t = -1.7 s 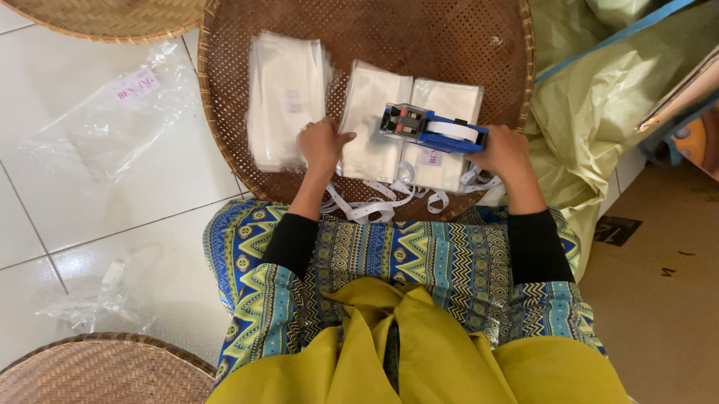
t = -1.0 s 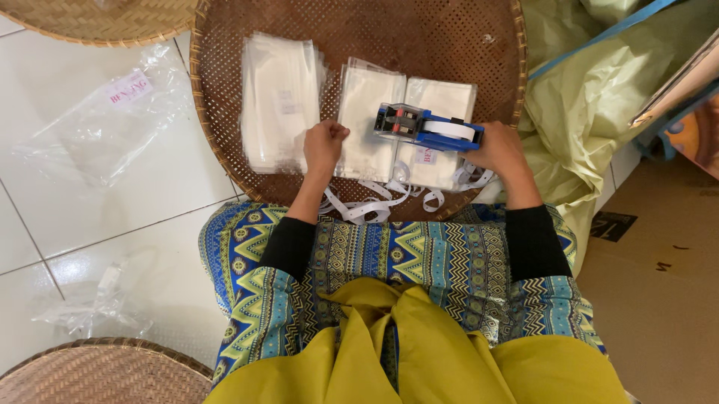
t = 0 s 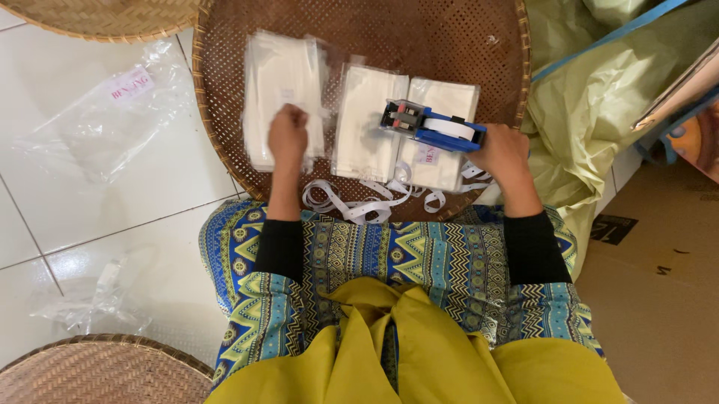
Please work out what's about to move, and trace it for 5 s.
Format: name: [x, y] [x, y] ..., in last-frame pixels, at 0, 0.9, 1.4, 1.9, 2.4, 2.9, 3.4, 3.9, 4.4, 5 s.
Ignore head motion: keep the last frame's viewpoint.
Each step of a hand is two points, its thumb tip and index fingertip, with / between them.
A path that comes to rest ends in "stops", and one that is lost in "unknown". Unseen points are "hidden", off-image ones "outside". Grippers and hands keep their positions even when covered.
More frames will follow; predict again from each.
blue price label gun: [433, 126] [430, 126] [435, 125] [402, 126] [428, 128] [429, 129] [428, 129] [430, 128] [417, 122] [426, 130]
clear plastic bag: [322, 109] [282, 103] [282, 103] [282, 103] hidden hidden hidden hidden hidden hidden
clear plastic bag: hidden [369, 123] [371, 117] [372, 121] [299, 100] [284, 104] [284, 104] [284, 104] [284, 104] hidden
clear plastic bag: hidden hidden hidden hidden [370, 123] [370, 123] [370, 123] [368, 120] [372, 122] [302, 108]
left hand: [304, 116]/[304, 117] [342, 127]/[323, 99] [341, 121]/[331, 124] [345, 123]/[340, 127] [282, 104]/[278, 108] [349, 113]/[344, 96] [352, 132]/[329, 117] [336, 120]/[334, 119] [349, 126]/[338, 131] [283, 106]/[281, 111]
right hand: [463, 148]/[472, 138] [463, 150]/[468, 138] [463, 150]/[470, 134] [434, 148]/[440, 128] [458, 153]/[467, 138] [459, 153]/[466, 136] [459, 154]/[466, 135] [460, 154]/[468, 138] [444, 150]/[452, 131] [457, 151]/[463, 136]

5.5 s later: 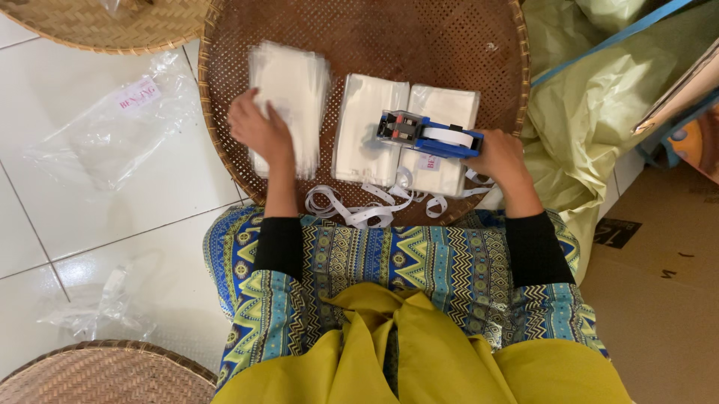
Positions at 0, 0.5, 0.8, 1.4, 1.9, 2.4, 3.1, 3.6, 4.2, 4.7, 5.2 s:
blue price label gun: [429, 135] [431, 135] [429, 136] [414, 132] [433, 135] [433, 137] [431, 135] [408, 132] [430, 130] [431, 125] [427, 109]
clear plastic bag: [370, 129] [372, 129] [372, 127] [376, 128] [351, 116] [286, 111] [286, 111] [286, 111] hidden hidden hidden
clear plastic bag: hidden hidden hidden hidden hidden [372, 129] [371, 125] [373, 128] [304, 115] [288, 110] [288, 110]
left hand: [266, 101]/[253, 91] [344, 130]/[334, 134] [336, 127]/[332, 131] [348, 131]/[341, 134] [322, 120]/[324, 117] [329, 111]/[310, 108] [336, 130]/[331, 132] [347, 135]/[338, 138] [280, 121]/[279, 123] [265, 118]/[251, 103] [357, 139]/[354, 135]
right hand: [461, 160]/[464, 139] [461, 160]/[465, 139] [459, 159]/[465, 140] [446, 153]/[452, 140] [465, 162]/[473, 145] [460, 160]/[471, 147] [461, 158]/[478, 149] [443, 153]/[449, 141] [461, 156]/[468, 141] [460, 151]/[471, 136] [449, 137]/[462, 121]

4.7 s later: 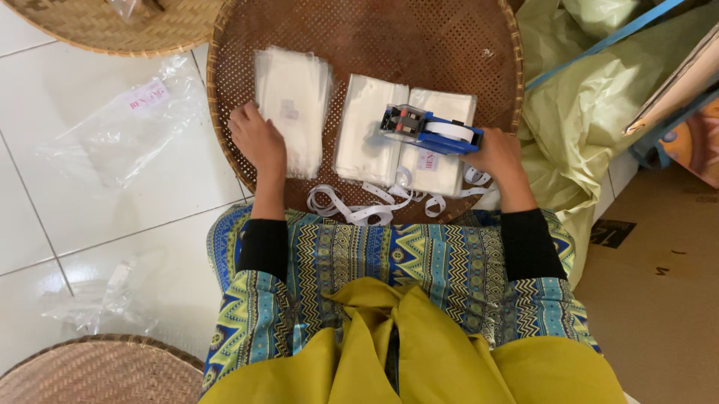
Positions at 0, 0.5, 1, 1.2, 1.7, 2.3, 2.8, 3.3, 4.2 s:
blue price label gun: [430, 130] [426, 115] [417, 106] [416, 105] [420, 104] [426, 105] [436, 110] [436, 119] [435, 125]
left hand: [268, 123]/[255, 107] [358, 143]/[355, 139] [355, 153]/[347, 144] [357, 154]/[348, 146] [358, 152]/[351, 146] [353, 138]/[345, 128] [367, 130]/[342, 113] [357, 124]/[345, 127] [352, 126]/[344, 129]
right hand: [459, 156]/[469, 141] [448, 142]/[461, 126] [435, 133]/[455, 123] [433, 131]/[451, 122] [437, 132]/[454, 122] [443, 138]/[457, 122] [447, 146]/[460, 126] [452, 156]/[461, 137] [454, 157]/[465, 142]

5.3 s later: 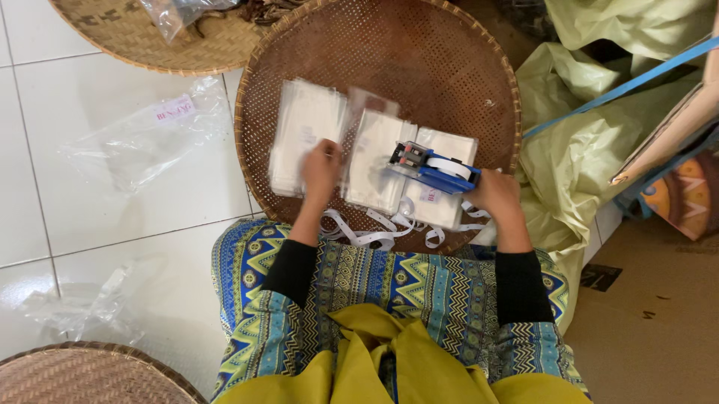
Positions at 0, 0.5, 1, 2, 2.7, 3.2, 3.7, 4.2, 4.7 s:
blue price label gun: [434, 168] [433, 171] [431, 171] [418, 168] [429, 172] [429, 173] [428, 174] [406, 172] [431, 180]
clear plastic bag: [359, 140] [304, 137] [304, 137] [304, 137] hidden hidden hidden hidden hidden
clear plastic bag: hidden [376, 161] [378, 158] [378, 161] [305, 139] [305, 139] [305, 139] [305, 139] hidden
clear plastic bag: hidden hidden hidden hidden [378, 164] [378, 160] [378, 163] [380, 164] [303, 140]
left hand: [339, 147]/[336, 149] [337, 142]/[314, 126] [358, 168]/[343, 171] [356, 162]/[350, 162] [327, 143]/[307, 132] [355, 165]/[345, 167] [353, 164]/[347, 165] [357, 165]/[351, 168] [281, 145]/[270, 142]
right hand: [459, 193]/[474, 185] [459, 197]/[466, 184] [455, 200]/[463, 184] [445, 194]/[455, 175] [456, 203]/[462, 184] [455, 202]/[460, 185] [456, 199]/[461, 184] [436, 195]/[441, 178] [462, 205]/[464, 188]

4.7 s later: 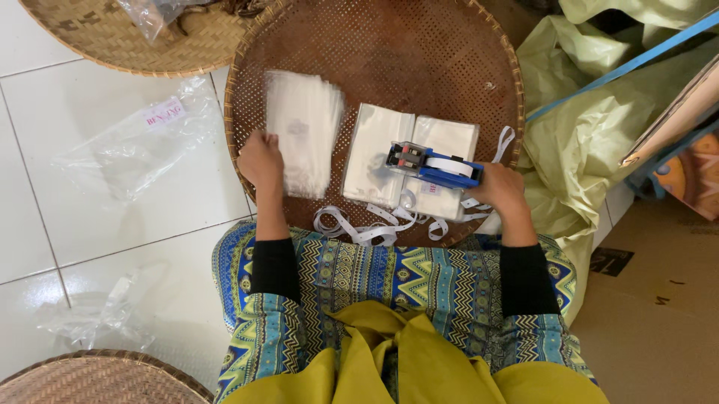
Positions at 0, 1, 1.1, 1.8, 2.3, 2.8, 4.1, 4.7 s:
blue price label gun: [434, 166] [431, 164] [431, 165] [432, 161] [412, 158] [435, 164] stops
clear plastic bag: [377, 155] [372, 146] [371, 144] [376, 149] [380, 152] [311, 127] [301, 133] [301, 133]
left hand: [278, 139]/[267, 137] [354, 157]/[342, 162] [352, 153]/[344, 156] [346, 152]/[342, 153] [356, 156]/[350, 157] [301, 141]/[282, 133] [357, 160]/[347, 163] [354, 155]/[345, 156]
right hand: [467, 191]/[467, 173] [463, 188]/[466, 173] [462, 188]/[467, 174] [455, 186]/[467, 174] [444, 181]/[450, 161] [464, 189]/[469, 172] [458, 190]/[465, 172] [456, 190]/[464, 175]

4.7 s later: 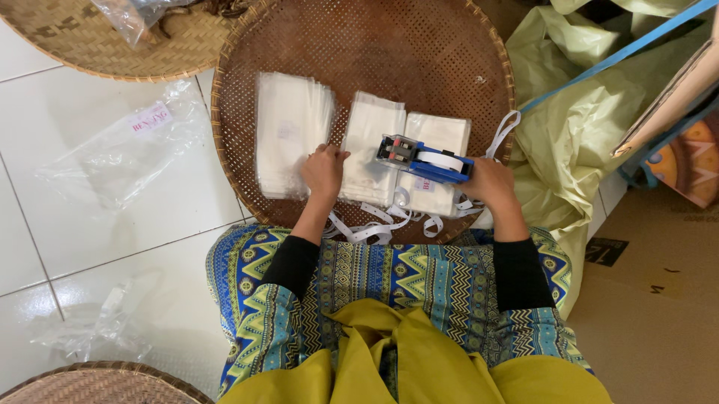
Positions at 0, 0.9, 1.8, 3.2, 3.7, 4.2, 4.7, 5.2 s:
blue price label gun: [424, 159] [408, 153] [423, 161] [422, 162] [422, 162] [424, 158] [414, 159] [431, 165]
clear plastic bag: [370, 147] [374, 150] [285, 132] [290, 134] [290, 134] [290, 134] [290, 134] hidden
clear plastic bag: hidden hidden [368, 150] [369, 147] [370, 146] [370, 151] [373, 150] [282, 135]
left hand: [347, 153]/[338, 155] [352, 158]/[347, 158] [267, 133]/[257, 122] [347, 157]/[335, 160] [348, 159]/[335, 160] [347, 159]/[342, 162] [351, 158]/[345, 158] [256, 141]/[237, 132]

